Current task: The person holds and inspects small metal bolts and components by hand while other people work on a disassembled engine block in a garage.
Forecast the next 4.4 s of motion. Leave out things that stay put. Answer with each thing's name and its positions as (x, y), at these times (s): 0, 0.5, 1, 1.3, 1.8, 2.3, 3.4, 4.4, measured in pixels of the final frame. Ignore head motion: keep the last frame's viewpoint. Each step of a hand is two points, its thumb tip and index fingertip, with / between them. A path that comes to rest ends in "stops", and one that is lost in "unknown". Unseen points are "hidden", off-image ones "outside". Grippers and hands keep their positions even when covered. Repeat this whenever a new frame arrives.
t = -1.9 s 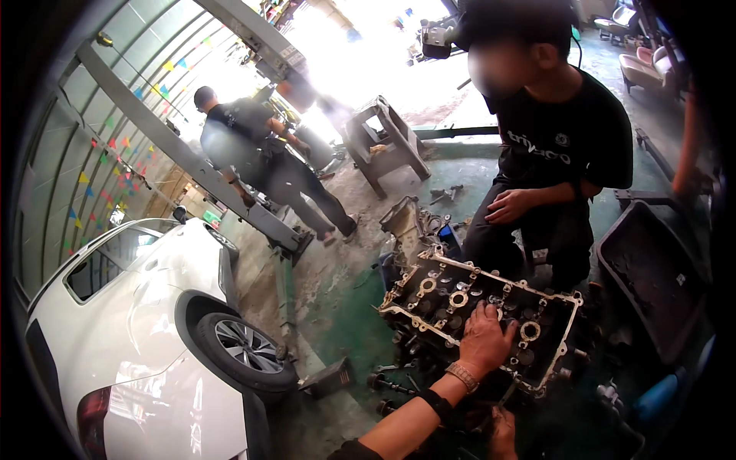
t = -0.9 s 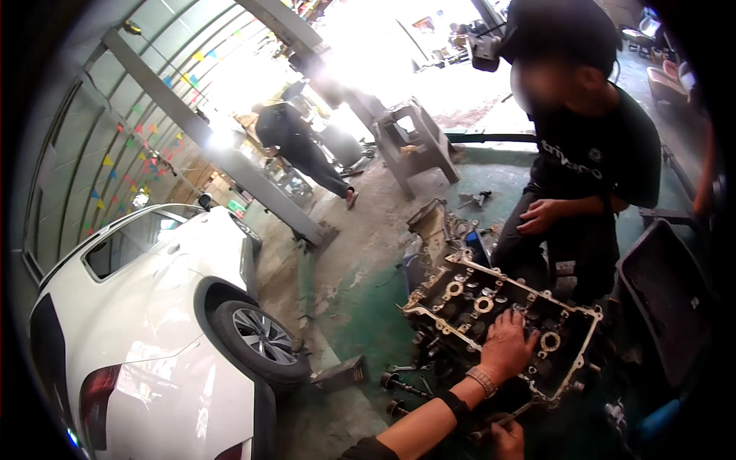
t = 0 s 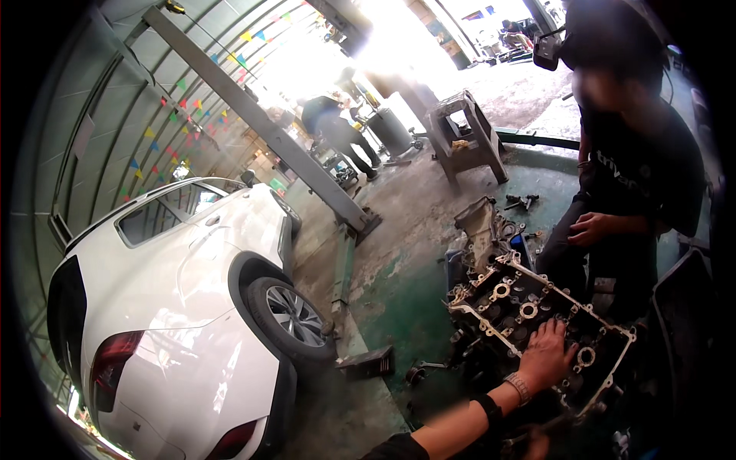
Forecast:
right hand: (515, 425)/(517, 413) (519, 420)/(519, 409) (523, 421)/(521, 411) (524, 419)/(521, 409) (526, 418)/(522, 409) (528, 417)/(523, 409) (531, 416)/(524, 411) (534, 415)/(524, 412)

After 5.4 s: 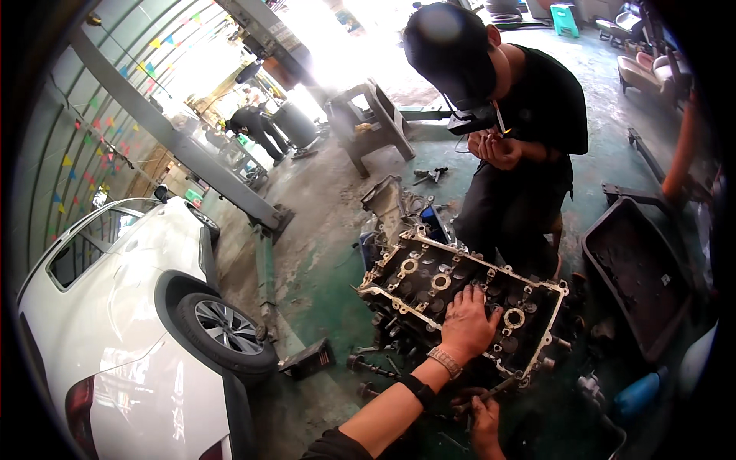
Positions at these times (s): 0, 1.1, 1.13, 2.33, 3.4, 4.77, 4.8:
right hand: (474, 393)/(463, 390) (469, 396)/(456, 393) (468, 397)/(456, 393) (463, 409)/(464, 393) (466, 407)/(468, 393) unknown

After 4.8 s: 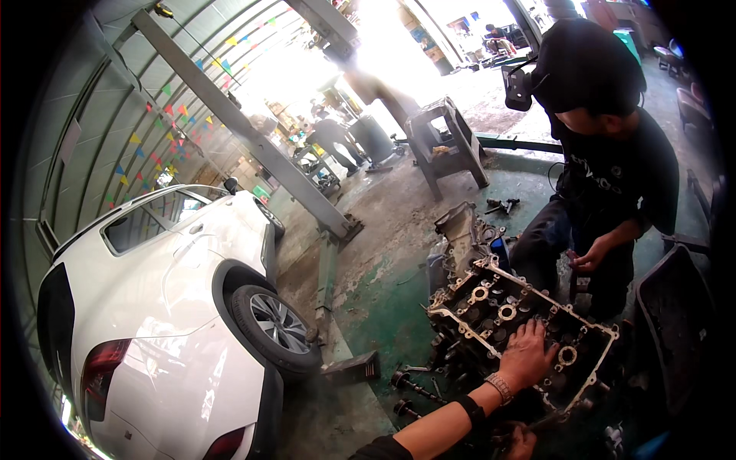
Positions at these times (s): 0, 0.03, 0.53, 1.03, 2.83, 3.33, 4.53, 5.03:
metal ratchet wrench: hidden hidden hidden (529, 425) (527, 424) (528, 424) (510, 433) (530, 438)

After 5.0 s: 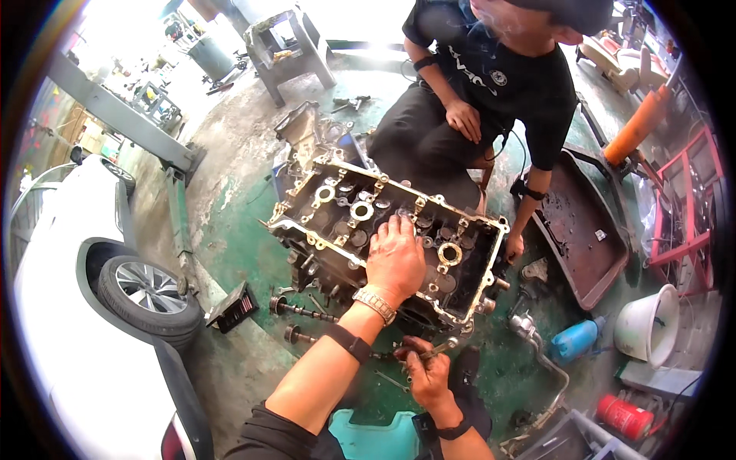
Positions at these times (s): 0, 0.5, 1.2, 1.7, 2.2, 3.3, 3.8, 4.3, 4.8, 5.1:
metal ratchet wrench: (436, 351) (490, 317) hidden hidden hidden (468, 258) (474, 254) (462, 257) (479, 254) (479, 247)
left hand: (418, 234)/(405, 216) (433, 237)/(405, 214) (434, 246)/(416, 220) (406, 301)/(395, 284) (397, 283)/(383, 270) (332, 264)/(327, 268) (332, 264)/(330, 261) stops
right hand: (410, 351)/(405, 338) (479, 312)/(472, 299) (446, 249)/(453, 239) (447, 244)/(456, 234) (454, 245)/(462, 235) (457, 255)/(469, 250) (463, 258)/(474, 250) (457, 260)/(463, 245) (473, 253)/(484, 244) (471, 250)/(481, 242)

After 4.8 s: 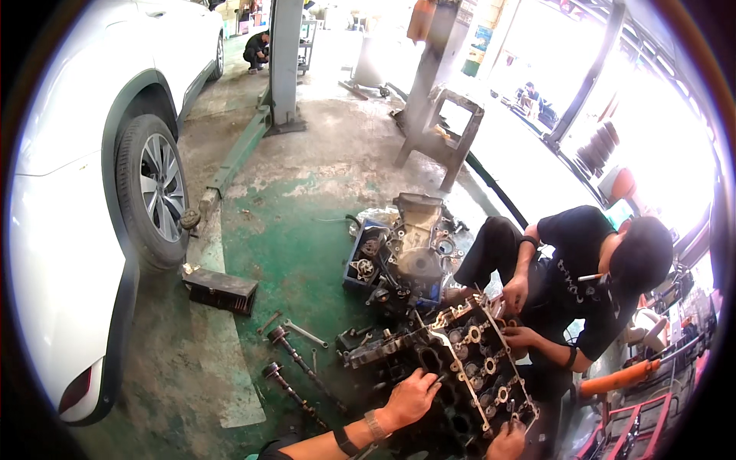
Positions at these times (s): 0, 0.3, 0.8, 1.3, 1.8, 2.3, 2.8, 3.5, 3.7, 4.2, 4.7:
left hand: (439, 383)/(435, 378) (439, 382)/(435, 377) (439, 383)/(435, 376) (439, 383)/(435, 375) (439, 383)/(433, 375) (441, 383)/(433, 375) (442, 381)/(432, 371) (442, 381)/(421, 352) (442, 382)/(420, 354) stops

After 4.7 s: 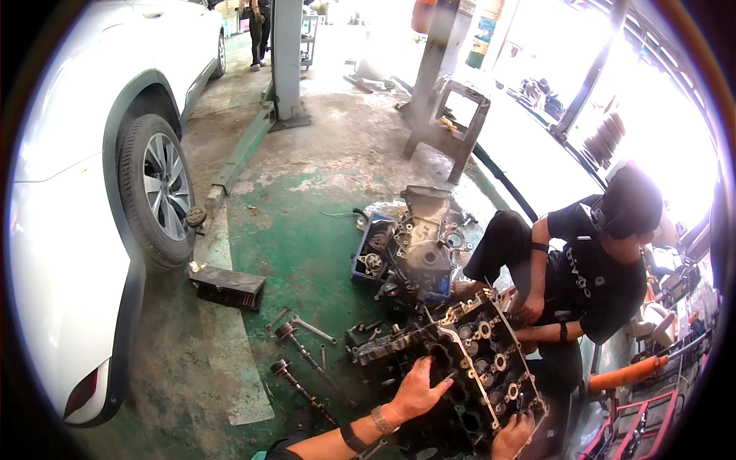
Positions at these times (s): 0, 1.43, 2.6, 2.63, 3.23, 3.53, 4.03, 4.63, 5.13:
left hand: (450, 377)/(433, 354) (446, 377)/(429, 354) (451, 377)/(416, 344) (451, 377)/(415, 343) (449, 373)/(417, 338) (448, 377)/(419, 341) (445, 377)/(422, 343) (440, 371)/(424, 345) (426, 420)/(413, 398)

